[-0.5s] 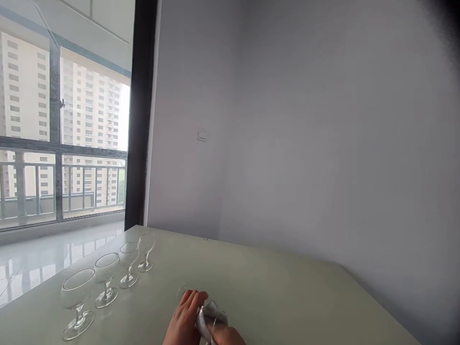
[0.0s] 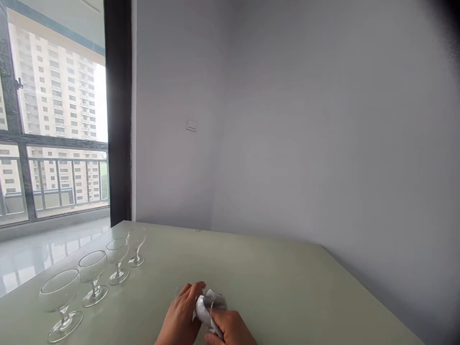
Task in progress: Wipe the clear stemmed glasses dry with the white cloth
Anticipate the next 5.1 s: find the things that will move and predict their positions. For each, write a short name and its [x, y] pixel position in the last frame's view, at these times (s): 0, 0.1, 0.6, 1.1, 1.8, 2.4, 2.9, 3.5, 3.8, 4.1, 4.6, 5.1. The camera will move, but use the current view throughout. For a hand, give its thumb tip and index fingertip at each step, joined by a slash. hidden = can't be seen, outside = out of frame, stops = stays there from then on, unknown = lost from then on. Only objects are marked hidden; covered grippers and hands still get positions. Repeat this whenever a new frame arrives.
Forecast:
white cloth: [208, 308] [209, 310] [211, 326] [212, 323] [210, 329] [239, 287] [208, 296] [222, 301] [225, 293] [216, 295] [206, 318] [207, 309]
clear stemmed glass: [202, 307] [203, 307] [206, 317] [207, 313] [207, 312] [208, 295] [209, 305] [209, 301] [213, 302] [207, 304] [195, 287] [195, 299]
left hand: [190, 315]/[204, 292] [191, 316]/[206, 291] [191, 319]/[209, 301] [192, 304]/[209, 290] [202, 306]/[213, 296] [213, 310]/[209, 291] [221, 317]/[222, 308] [215, 325]/[219, 311] [218, 319]/[217, 314] [214, 309]/[204, 292] [200, 290]/[196, 277] [199, 282]/[196, 281]
right hand: [211, 340]/[202, 332] [209, 338]/[204, 335] outside/[202, 333] [208, 343]/[202, 315] outside/[201, 315] [249, 290]/[233, 278] [207, 317]/[205, 285] [223, 282]/[222, 297] [233, 283]/[223, 286] [227, 287]/[214, 283] [201, 317]/[200, 298] [203, 322]/[201, 305]

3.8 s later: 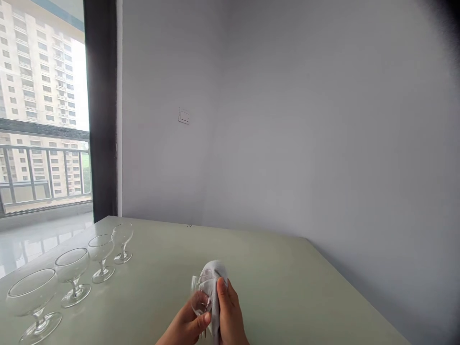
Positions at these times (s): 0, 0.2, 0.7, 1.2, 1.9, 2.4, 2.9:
white cloth: [215, 287] [206, 290] [195, 313] [197, 303] [190, 329] [208, 302] [213, 294]
clear stemmed glass: [203, 296] [197, 298] [185, 283] [185, 294] [182, 296] [162, 281] [193, 300]
left hand: [208, 313]/[207, 308] [204, 303]/[194, 287] [190, 286]/[186, 273] [189, 278]/[186, 277] [180, 288]/[190, 277] [169, 268]/[158, 264] [205, 302]/[193, 279]
right hand: [223, 277]/[213, 281] [218, 282]/[205, 278] [190, 312]/[189, 293] [192, 316]/[191, 300] [193, 340]/[192, 334] [202, 301]/[203, 303] [199, 293]/[197, 300]

